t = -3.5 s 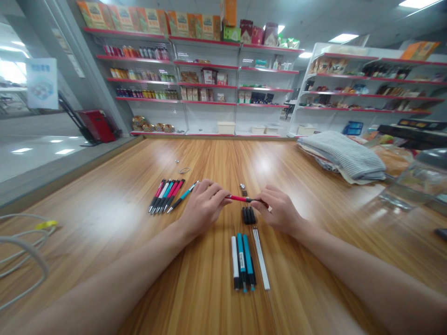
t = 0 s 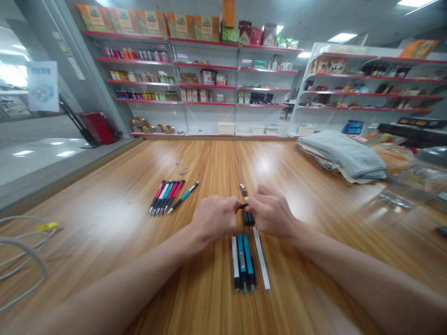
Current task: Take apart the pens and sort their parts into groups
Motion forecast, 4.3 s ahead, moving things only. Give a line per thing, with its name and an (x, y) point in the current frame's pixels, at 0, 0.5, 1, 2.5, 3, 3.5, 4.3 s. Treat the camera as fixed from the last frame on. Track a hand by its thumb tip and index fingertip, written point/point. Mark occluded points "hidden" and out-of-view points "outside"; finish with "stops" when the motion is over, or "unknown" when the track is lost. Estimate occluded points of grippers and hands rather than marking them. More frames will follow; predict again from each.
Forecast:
black pen grip: (243, 206) (243, 202) (243, 205) (234, 193) stops
silver pen tip: hidden (249, 202) hidden (258, 187) (242, 180) stops
left hand: (233, 209)/(232, 214) (237, 205)/(233, 204) (237, 208)/(233, 210) (229, 197)/(228, 202) stops
right hand: (248, 207)/(256, 214) (253, 203)/(257, 210) (253, 206)/(259, 215) (259, 186)/(257, 186) (244, 178)/(244, 179) (244, 181)/(245, 183) (247, 182)/(243, 183)

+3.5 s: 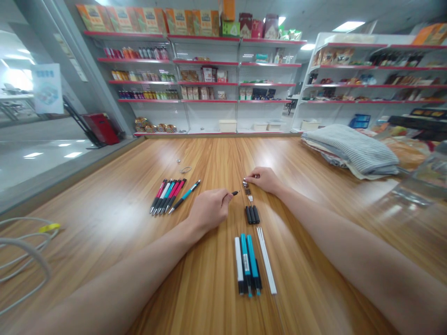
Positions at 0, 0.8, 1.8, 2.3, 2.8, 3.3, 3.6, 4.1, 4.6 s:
right hand: (246, 179)/(248, 181) (250, 180)/(246, 181) (249, 181)/(246, 182) (250, 182)/(247, 182) (252, 182)/(247, 182) stops

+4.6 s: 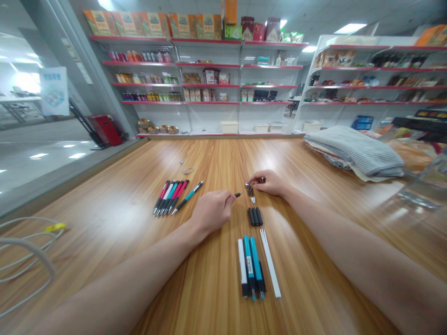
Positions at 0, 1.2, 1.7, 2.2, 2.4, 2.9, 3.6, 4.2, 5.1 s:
black pen grip: (237, 195) (240, 196) (255, 213) (256, 211) (256, 210) (257, 211) (255, 211) (251, 205) (257, 208)
left hand: (234, 198)/(231, 204) (235, 200)/(240, 197) (253, 220)/(251, 217) (251, 216)/(249, 216) (250, 216)/(247, 216) (251, 217)/(249, 215) (250, 216)/(246, 217) (246, 209)/(244, 210) (249, 213)/(250, 212)
right hand: (257, 186)/(248, 185) (268, 180)/(265, 182) (262, 212)/(270, 226) (265, 211)/(270, 221) (266, 210)/(270, 219) (264, 213)/(266, 217) (264, 211)/(266, 215) (260, 203)/(264, 210) (266, 208)/(268, 217)

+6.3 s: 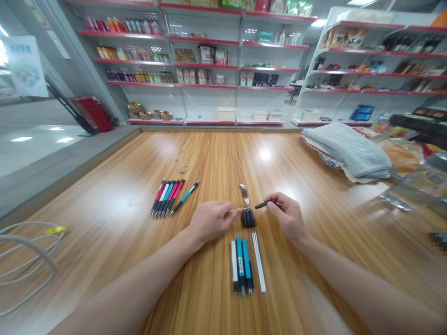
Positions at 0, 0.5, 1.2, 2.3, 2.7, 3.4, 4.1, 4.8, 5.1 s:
black pen grip: (261, 205) (261, 212) (258, 206) (258, 218) stops
white ink refill: (235, 210) (236, 211) (236, 212) (243, 225) (243, 227) (242, 226) (246, 222) (240, 206) (240, 205)
small metal spring: hidden hidden hidden (254, 228) (254, 230) (254, 230) (256, 204) (258, 186) (252, 189)
left hand: (239, 212)/(225, 218) (240, 214)/(227, 220) (240, 214)/(226, 219) (243, 227)/(231, 227) (243, 230)/(232, 229) (244, 229)/(232, 229) (242, 223)/(237, 224) (237, 208)/(228, 216) (236, 208)/(228, 216)
right hand: (270, 204)/(266, 203) (266, 204)/(265, 207) (262, 210)/(257, 205) (262, 214)/(263, 216) (263, 224)/(255, 211) (261, 223)/(256, 210) (255, 224)/(254, 226) (263, 188)/(261, 190) (257, 189)/(258, 192)

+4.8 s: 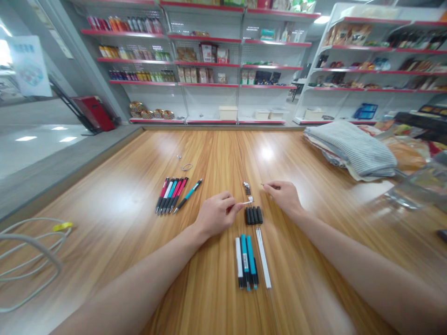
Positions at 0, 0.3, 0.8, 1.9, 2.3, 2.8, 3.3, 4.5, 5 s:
white ink refill: (244, 204) (243, 203) (243, 203) (243, 204) (242, 202) (245, 198) (278, 261) (267, 258) (267, 259)
small metal spring: (261, 184) (256, 187) (253, 192) (251, 192) hidden hidden hidden hidden hidden
right hand: (266, 186)/(264, 188) (260, 187)/(262, 190) (258, 192)/(258, 195) (256, 193)/(255, 194) (255, 196)/(252, 195) (256, 194)/(257, 198) (281, 236)/(283, 236) (262, 235)/(280, 241) (262, 237)/(281, 242)

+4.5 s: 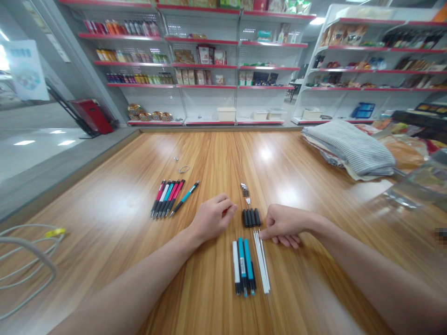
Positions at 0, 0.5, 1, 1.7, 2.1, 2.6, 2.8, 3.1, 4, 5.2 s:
pink pen barrel: hidden (224, 210) (233, 207) (247, 202) (248, 202) (249, 204) (257, 198) (257, 197) (263, 192) (263, 192)
small white plastic pen piece: hidden hidden hidden hidden hidden hidden hidden (237, 220) (230, 205) (237, 205)
left hand: (234, 207)/(231, 215) (235, 206)/(232, 213) (230, 200)/(237, 197) (235, 202)/(238, 199) (238, 207)/(240, 205) (240, 213)/(242, 212) (239, 212)/(241, 211) (238, 213)/(241, 214) (228, 206)/(232, 207) (228, 209)/(239, 206)
right hand: (260, 238)/(278, 243) (260, 240)/(279, 245) (261, 202)/(271, 217) (257, 207)/(252, 200) (258, 203)/(254, 199) (261, 199)/(259, 197) (268, 195)/(266, 192) (270, 191)/(267, 190) (274, 184)/(272, 190) (274, 184)/(272, 190)

